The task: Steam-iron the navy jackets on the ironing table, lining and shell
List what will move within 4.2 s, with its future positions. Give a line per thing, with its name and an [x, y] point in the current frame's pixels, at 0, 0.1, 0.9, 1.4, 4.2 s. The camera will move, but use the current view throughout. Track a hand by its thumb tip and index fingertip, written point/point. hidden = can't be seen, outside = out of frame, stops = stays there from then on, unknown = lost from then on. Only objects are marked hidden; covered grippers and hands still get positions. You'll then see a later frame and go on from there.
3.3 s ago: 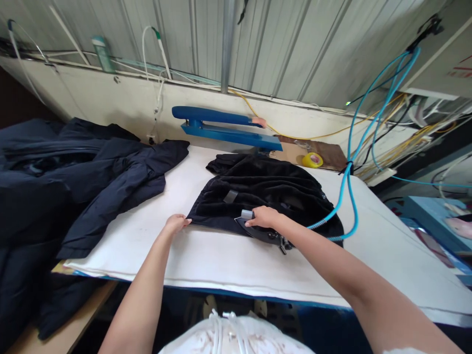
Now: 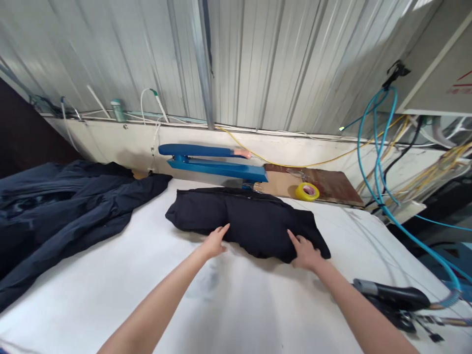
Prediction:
navy jacket with black fleece lining: [251, 223] [250, 223] [234, 241] [233, 243] [242, 224]
left hand: [225, 246]/[230, 226] [229, 249]/[232, 226] [205, 231]/[204, 237] [230, 259]/[218, 231] [187, 218]/[187, 209]
right hand: [294, 256]/[290, 230] [289, 258]/[286, 229] [277, 237]/[272, 233] [291, 230]/[306, 226] [282, 248]/[287, 253]

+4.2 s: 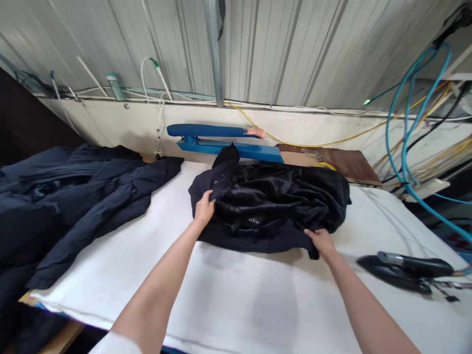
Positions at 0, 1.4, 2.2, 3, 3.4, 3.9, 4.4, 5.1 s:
navy jacket with black fleece lining: [267, 205] [273, 224] [284, 224] [298, 229] [300, 225] [295, 225] [296, 232] [292, 228]
black steam iron with blue hoses: [402, 270] [402, 270] [402, 270] [362, 284] [340, 291] [327, 288] [318, 291] [282, 271]
left hand: [212, 199]/[210, 191] [231, 268]/[246, 266] [336, 298]/[341, 281] [316, 272]/[321, 263] [262, 265]/[263, 262] [251, 263]/[246, 247] [246, 261]/[237, 244] [224, 256]/[225, 250]
right hand: [306, 227]/[311, 231] [344, 282]/[337, 275] [355, 295]/[346, 275] unknown

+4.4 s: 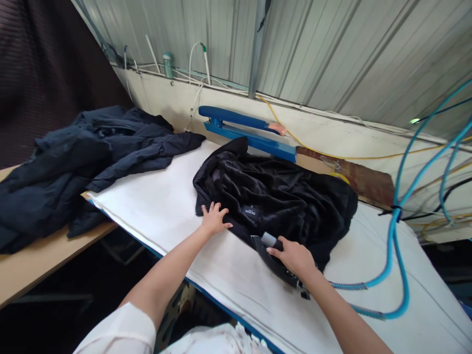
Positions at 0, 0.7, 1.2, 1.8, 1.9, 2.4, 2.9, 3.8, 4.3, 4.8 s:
navy jacket with black fleece lining: [274, 204] [270, 197] [262, 190] [248, 182] [247, 182] [243, 179] [241, 177] stops
black steam iron with blue hoses: [280, 261] [256, 237] [243, 228] [226, 218] [224, 216] [211, 209] [208, 203] [203, 196] [208, 199] [249, 233]
left hand: [231, 225]/[228, 212] [214, 214]/[217, 212] [204, 202]/[206, 193] [205, 196]/[216, 185] [204, 196]/[216, 185] [202, 190]/[214, 185] [208, 177]/[214, 172] [185, 164]/[188, 160] [186, 170]/[189, 167] [203, 179]/[206, 178]
right hand: [269, 247]/[278, 246] [245, 225]/[254, 223] [235, 217]/[244, 214] [224, 209]/[235, 211] [223, 206]/[234, 209] [210, 202]/[221, 204] [209, 196]/[220, 199] [201, 187]/[213, 192] [208, 193]/[220, 197] [245, 226]/[257, 229]

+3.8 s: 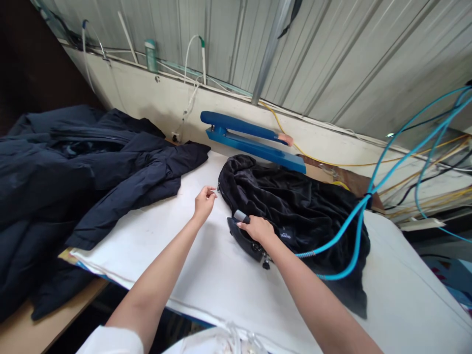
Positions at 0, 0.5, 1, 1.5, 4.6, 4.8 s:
navy jacket with black fleece lining: [299, 211] [299, 211] [299, 211] [316, 229] [330, 244] [325, 241]
black steam iron with blue hoses: [249, 238] [256, 242] [306, 278] [389, 327] [419, 300] [419, 300]
left hand: [213, 195]/[215, 190] [214, 202]/[217, 197] [238, 213]/[239, 210] [319, 267]/[323, 260] [246, 226]/[233, 206] [280, 250]/[283, 234]
right hand: [237, 223]/[247, 224] [248, 229]/[257, 230] [300, 266]/[305, 263] [393, 311]/[393, 306] [379, 284]/[379, 281] [336, 283]/[338, 275]

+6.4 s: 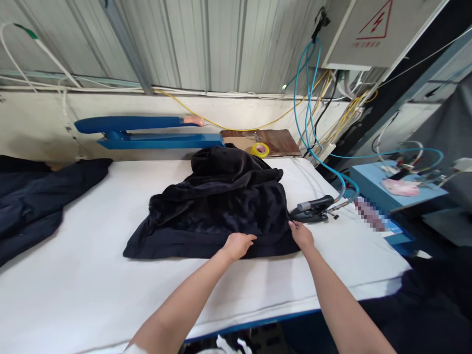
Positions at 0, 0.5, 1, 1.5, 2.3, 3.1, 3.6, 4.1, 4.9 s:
navy jacket with black fleece lining: [221, 209] [229, 210] [237, 210] [237, 210] [237, 210] [235, 208] [219, 202] [215, 202] [208, 202]
black steam iron with blue hoses: [311, 210] [311, 210] [313, 211] [328, 223] [294, 244] [262, 245] [223, 244] [193, 239] [177, 241]
left hand: [251, 243]/[256, 239] [277, 250]/[280, 244] [290, 254]/[294, 240] [252, 241]/[254, 240] [199, 242]/[201, 233] [189, 244]/[187, 234] [166, 238]/[172, 232] unknown
right hand: [293, 222]/[295, 224] [304, 236]/[301, 235] [307, 210]/[308, 198] [320, 217]/[325, 216] [290, 239]/[292, 231] [254, 240]/[259, 231] [208, 241]/[219, 231] [174, 237]/[189, 226] [155, 235]/[174, 226]

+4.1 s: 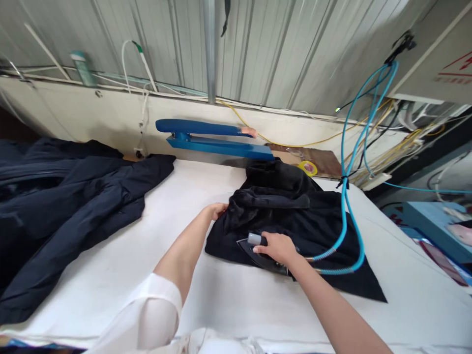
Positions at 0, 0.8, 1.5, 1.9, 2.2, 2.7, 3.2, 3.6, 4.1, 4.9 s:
black steam iron with blue hoses: [265, 254] [250, 252] [235, 241] [232, 241] [224, 233] [216, 231] [215, 234] [221, 236] [240, 252] [238, 238]
right hand: [255, 248]/[262, 240] [238, 243]/[247, 236] [223, 227]/[235, 228] [222, 228]/[233, 230] [213, 216]/[226, 218] [197, 219]/[212, 216] [197, 224]/[212, 219] [205, 222]/[219, 221] [225, 237]/[238, 236] [226, 221]/[238, 223]

